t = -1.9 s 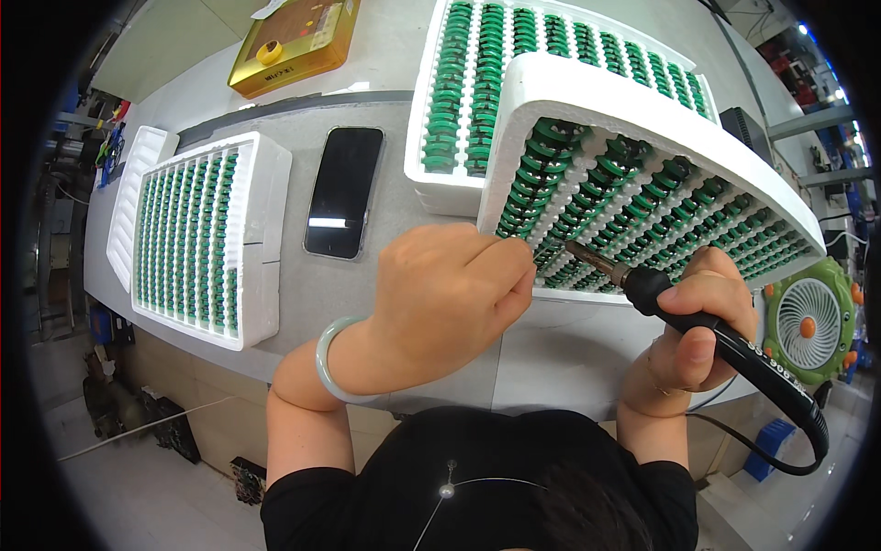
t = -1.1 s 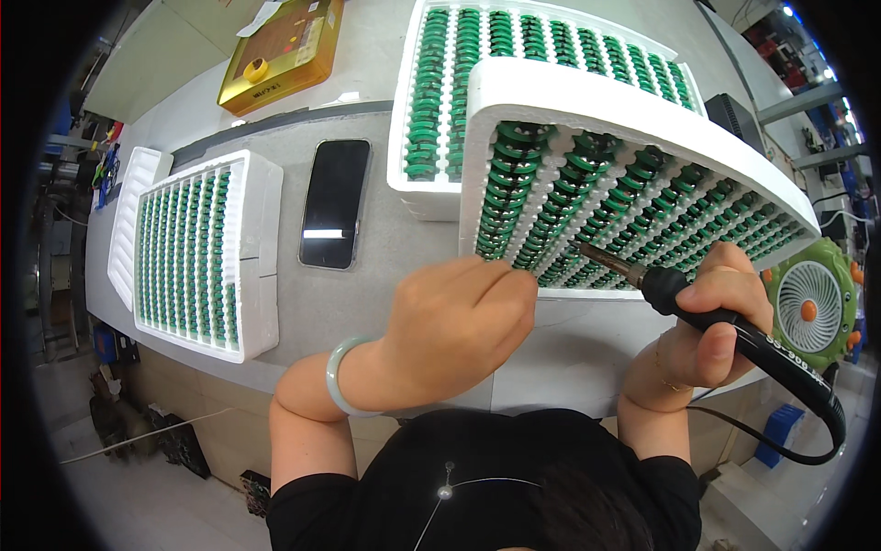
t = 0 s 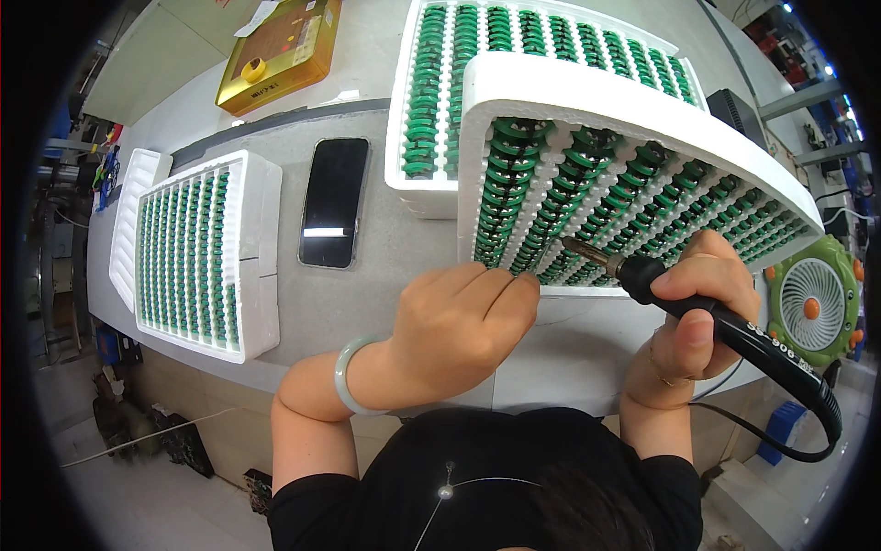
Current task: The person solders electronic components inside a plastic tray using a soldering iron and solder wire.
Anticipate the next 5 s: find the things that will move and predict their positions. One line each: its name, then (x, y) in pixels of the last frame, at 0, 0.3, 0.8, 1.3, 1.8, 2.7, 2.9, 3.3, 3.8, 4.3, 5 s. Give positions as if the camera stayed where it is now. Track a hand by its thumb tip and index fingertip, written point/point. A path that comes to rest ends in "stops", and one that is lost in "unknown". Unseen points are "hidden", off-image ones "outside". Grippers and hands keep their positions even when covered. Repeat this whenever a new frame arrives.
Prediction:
black soldering iron: (673, 293) (673, 294) (671, 294) (706, 334) (664, 331) (644, 307) (645, 311) (642, 304) (647, 306) (686, 316) (659, 302)
left hand: (510, 296)/(518, 290) (509, 293)/(517, 285) (509, 290)/(520, 282) (491, 288)/(497, 286) (501, 284)/(491, 298) (502, 283)/(494, 293) (501, 283)/(493, 293) (502, 282)/(495, 292) (499, 283)/(496, 287) (516, 290)/(523, 286) (518, 287)/(520, 279)
right hand: (682, 329)/(661, 279) (683, 336)/(662, 281) (684, 334)/(662, 280) (723, 393)/(697, 311) (667, 378)/(653, 314) (633, 341)/(630, 293) (632, 348)/(631, 295) (637, 343)/(632, 291) (650, 352)/(640, 293) (697, 363)/(675, 303) (657, 331)/(648, 290)

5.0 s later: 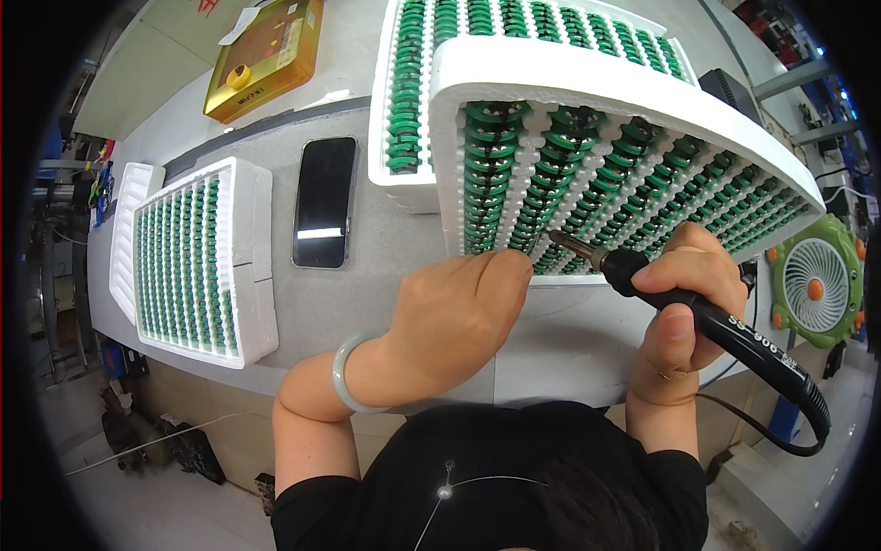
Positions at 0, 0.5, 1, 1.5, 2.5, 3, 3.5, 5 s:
black soldering iron: (657, 288) (656, 288) (691, 311) (705, 359) (633, 312) (626, 302) hidden (670, 314)
thin solder wire: (535, 247) (536, 246) (531, 263) (507, 285) (515, 266) (514, 262) hidden (542, 272)
left hand: (512, 277)/(513, 269) (507, 274)/(510, 276) (501, 280)/(504, 277) (489, 291)/(492, 284) (496, 277)/(495, 273) (498, 278)/(494, 276) unknown
right hand: (655, 318)/(645, 276) (657, 326)/(646, 275) (705, 362)/(680, 291) (722, 404)/(699, 336) (628, 357)/(619, 299) (619, 344)/(613, 290) unknown

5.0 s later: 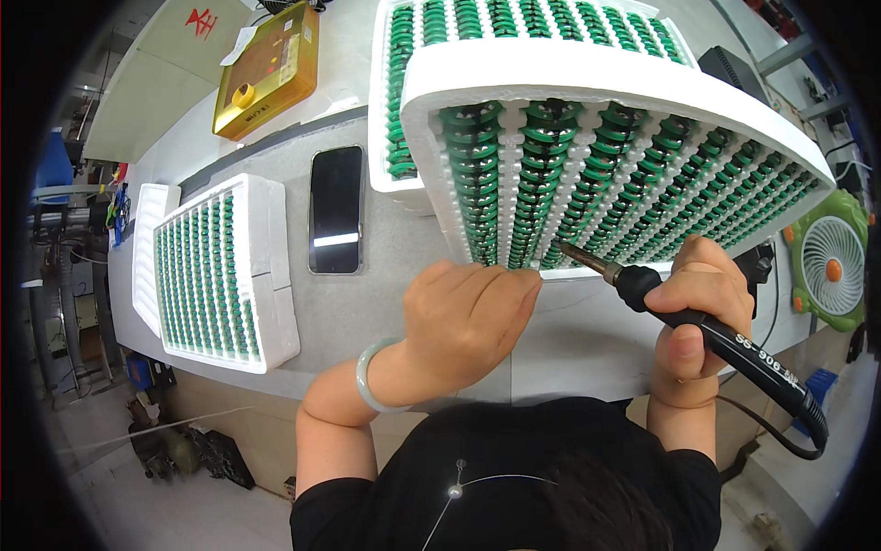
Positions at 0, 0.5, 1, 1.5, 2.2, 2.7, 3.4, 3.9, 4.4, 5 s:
black soldering iron: (668, 303) (651, 293) (646, 286) (643, 284) (648, 321) (623, 318) (611, 307) (611, 305) (678, 319) (651, 306)
thin solder wire: (544, 267) (538, 259) hidden hidden (518, 276) (518, 267) (517, 264) (516, 262) (519, 277) (533, 271)
right hand: (664, 343)/(652, 290) (647, 336)/(638, 280) (641, 325)/(634, 276) (642, 329)/(635, 273) (646, 363)/(639, 304) (605, 354)/(610, 303) (590, 336)/(598, 290) (593, 337)/(602, 287) (689, 388)/(672, 305) (642, 342)/(641, 290)

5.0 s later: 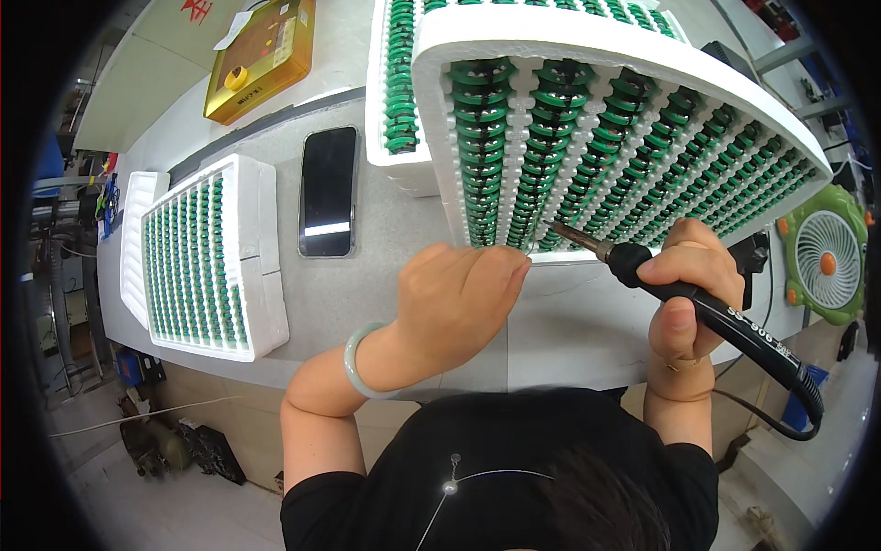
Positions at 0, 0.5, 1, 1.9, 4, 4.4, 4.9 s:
black soldering iron: (661, 281) (648, 273) (643, 268) (672, 281) (615, 290) stops
thin solder wire: (534, 249) (534, 247) (533, 244) (530, 250) (510, 248) stops
right hand: (655, 316)/(649, 266) (637, 306)/(635, 257) (631, 301)/(630, 254) (682, 326)/(660, 262) (607, 330)/(607, 278) (612, 335)/(609, 279) (615, 337)/(610, 279)

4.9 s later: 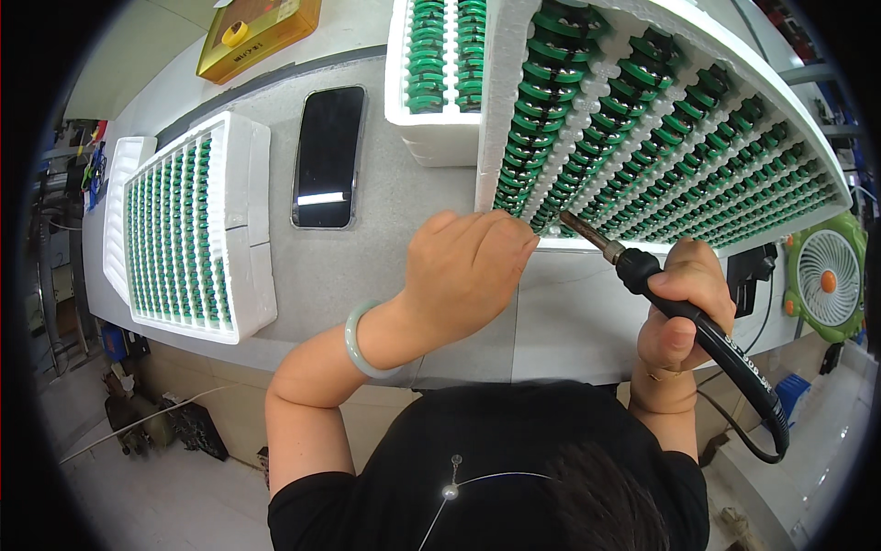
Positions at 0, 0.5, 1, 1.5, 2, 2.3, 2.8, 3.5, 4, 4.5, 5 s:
black soldering iron: (665, 292) (665, 293) (727, 326) (701, 304) (690, 294) (689, 293) (685, 291) (684, 285) (682, 284) (711, 303) (668, 306)
thin solder wire: (545, 230) (545, 230) (542, 242) (568, 238) (565, 231) (564, 232) (563, 231) (562, 229) (561, 228) (537, 241) (535, 237)
left hand: (524, 239)/(522, 241) (524, 239)/(522, 240) (531, 260)/(526, 256) (553, 252)/(548, 253) (549, 245)/(545, 247) (542, 246)/(546, 242) (541, 246)/(543, 242) (541, 244)/(544, 240) (542, 240)/(542, 237) (532, 252)/(528, 245) (513, 245)/(514, 248)
right hand: (665, 344)/(654, 278) (664, 342)/(653, 278) (745, 381)/(721, 310) (707, 345)/(687, 289) (694, 335)/(675, 280) (693, 335)/(677, 280) (690, 333)/(673, 278) (687, 321)/(669, 273) (693, 322)/(673, 273) (724, 350)/(702, 285) (675, 341)/(657, 290)

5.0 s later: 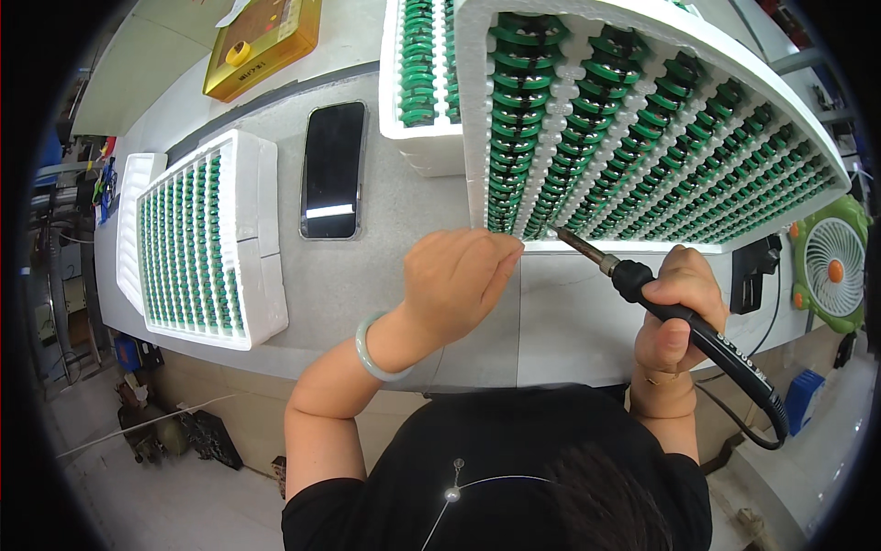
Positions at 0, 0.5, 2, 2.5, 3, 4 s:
black soldering iron: (659, 300) (650, 289) (646, 284) (645, 285) (690, 298) (688, 294)
thin solder wire: (530, 240) (526, 236) (525, 232) (526, 231) (510, 251) (537, 244)
left hand: (510, 248)/(509, 251) (507, 243)/(506, 245) (510, 243)/(505, 241) (513, 242)/(507, 240) (498, 262)/(495, 254) (525, 256)/(523, 250)
right hand: (665, 334)/(649, 285) (649, 326)/(640, 279) (646, 329)/(638, 274) (643, 330)/(636, 275) (706, 341)/(680, 283) (700, 331)/(678, 282)

